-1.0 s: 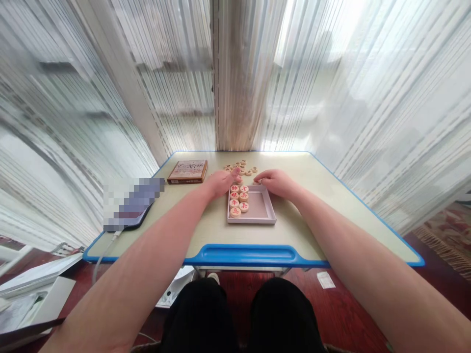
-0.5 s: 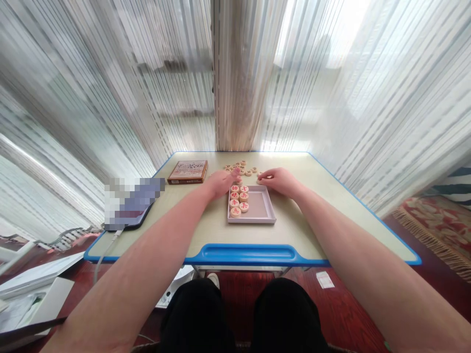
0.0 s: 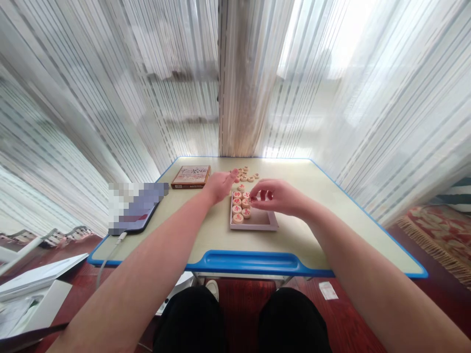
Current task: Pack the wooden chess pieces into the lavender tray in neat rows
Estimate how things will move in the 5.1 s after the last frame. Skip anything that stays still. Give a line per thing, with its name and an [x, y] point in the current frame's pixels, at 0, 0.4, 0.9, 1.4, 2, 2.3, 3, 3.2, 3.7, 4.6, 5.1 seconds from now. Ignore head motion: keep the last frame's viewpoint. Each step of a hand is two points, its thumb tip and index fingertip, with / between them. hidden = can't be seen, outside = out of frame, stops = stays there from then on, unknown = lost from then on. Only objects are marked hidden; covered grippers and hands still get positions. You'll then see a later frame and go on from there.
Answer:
round wooden chess piece with red character: [252, 199] [246, 212] stops
round wooden chess piece with red character: [241, 186] [241, 186] [241, 186] [241, 186] [241, 186] [241, 186] [240, 187] [240, 188] [240, 186] [240, 188] [246, 195]
left hand: [237, 168]/[239, 183] [238, 169]/[236, 187] [241, 171]/[237, 188] [239, 173]/[236, 188] [242, 174]/[237, 188] [241, 175]/[237, 189] [239, 182]/[238, 189] [230, 187]/[240, 188] [228, 186]/[242, 188] [231, 186]/[241, 187] [236, 194]/[246, 199]
right hand: [252, 203]/[250, 199] [248, 215]/[249, 215] [248, 213]/[248, 213] [251, 216]/[245, 204] [246, 217]/[246, 211] [245, 216]/[244, 210] [245, 218]/[238, 207] [246, 218]/[239, 205] [245, 215]/[247, 210] [249, 212]/[245, 211] [252, 204]/[248, 204]

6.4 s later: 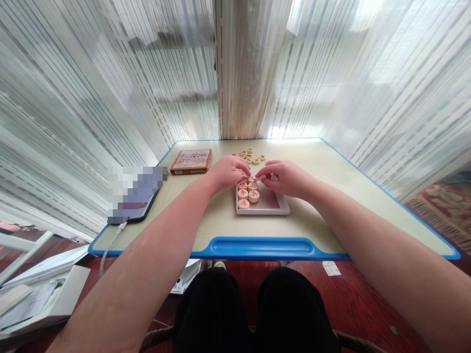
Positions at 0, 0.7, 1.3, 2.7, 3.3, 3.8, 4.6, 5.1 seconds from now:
left hand: [237, 175]/[252, 179] [236, 175]/[251, 179] [236, 174]/[250, 179] [233, 174]/[248, 179] [232, 170]/[245, 172] [233, 172]/[247, 174] [235, 168]/[250, 173] [231, 171]/[245, 171]

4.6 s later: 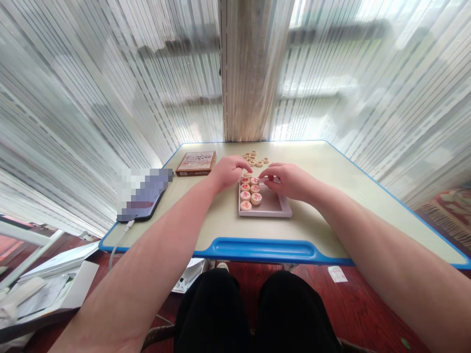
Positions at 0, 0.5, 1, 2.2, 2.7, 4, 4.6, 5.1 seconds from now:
left hand: [238, 170]/[253, 174] [234, 173]/[248, 172] [235, 172]/[249, 173] [244, 191]/[252, 174] [244, 184]/[253, 173] [231, 173]/[244, 163] [234, 171]/[246, 170] [241, 173]/[248, 173]
right hand: [267, 181]/[259, 180] [271, 177]/[264, 178] [259, 202]/[255, 203] [257, 200]/[254, 199] [252, 205]/[249, 205] [259, 174]/[251, 173] [262, 165]/[257, 174] [261, 164]/[253, 174]

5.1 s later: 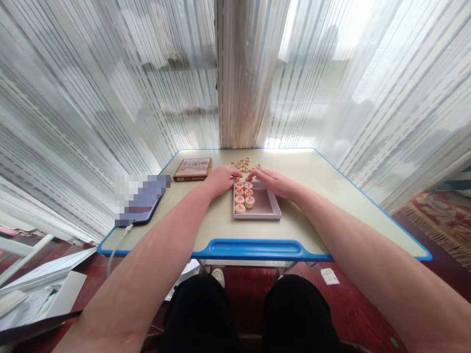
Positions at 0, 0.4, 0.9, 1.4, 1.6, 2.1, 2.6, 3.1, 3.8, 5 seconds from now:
round wooden chess piece with red character: hidden hidden hidden [262, 177] [261, 178] [265, 173] [262, 196] [265, 202] [263, 209] [252, 211]
round wooden chess piece with red character: hidden hidden hidden [234, 176] [234, 172] [233, 158] [235, 171] [239, 172] stops
left hand: [235, 178]/[243, 179] [228, 179]/[239, 181] [227, 179]/[238, 179] [228, 177]/[236, 177] [236, 175]/[239, 172] [230, 159]/[236, 157] [236, 174]/[239, 173] [241, 175]/[242, 171] [243, 176]/[243, 175] [243, 176]/[243, 175]
right hand: [254, 170]/[247, 179] [256, 169]/[250, 178] [257, 172]/[252, 181] [262, 177]/[264, 178] [262, 177]/[260, 178] [264, 174]/[265, 173] [262, 197]/[260, 196] [265, 205]/[264, 198] [270, 211]/[265, 209] [260, 213]/[260, 206]

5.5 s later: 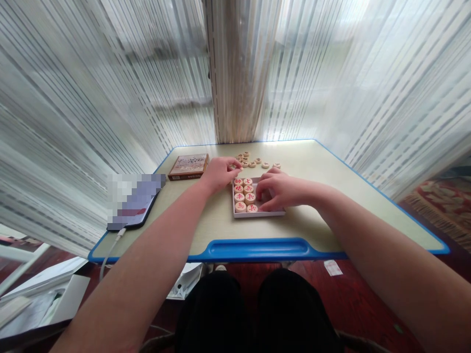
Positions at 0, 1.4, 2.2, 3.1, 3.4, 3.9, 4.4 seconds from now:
round wooden chess piece with red character: [239, 169] [254, 175] [251, 206] stops
left hand: [241, 171]/[241, 170] [252, 180]/[253, 162] [241, 169]/[244, 163] [241, 161]/[243, 163] [241, 163]/[241, 164] [234, 164]/[240, 164] [220, 178]/[227, 168]
right hand: [260, 211]/[260, 203] [255, 178]/[255, 175] [257, 209]/[252, 211] [255, 206]/[251, 203] [257, 204]/[253, 206] [259, 202]/[255, 203] [265, 180]/[259, 180]

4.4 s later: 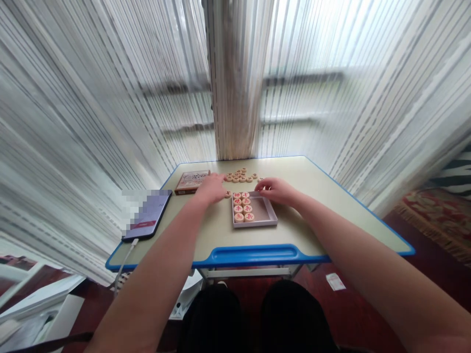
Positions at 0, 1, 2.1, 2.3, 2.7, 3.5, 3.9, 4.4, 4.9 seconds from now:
left hand: [221, 192]/[226, 183] [225, 185]/[234, 186] [235, 179]/[238, 177] [237, 178]/[238, 178] [235, 179]/[237, 180] [234, 181]/[237, 182] [232, 182]/[235, 184] [231, 185]/[234, 183] [232, 183]/[232, 175]
right hand: [260, 193]/[255, 193] [261, 181]/[254, 178] [244, 182]/[239, 178] [245, 182]/[241, 180] [249, 181]/[245, 182] [254, 181]/[245, 177] [255, 181]/[248, 184] [252, 181]/[249, 184] [253, 189]/[245, 184]

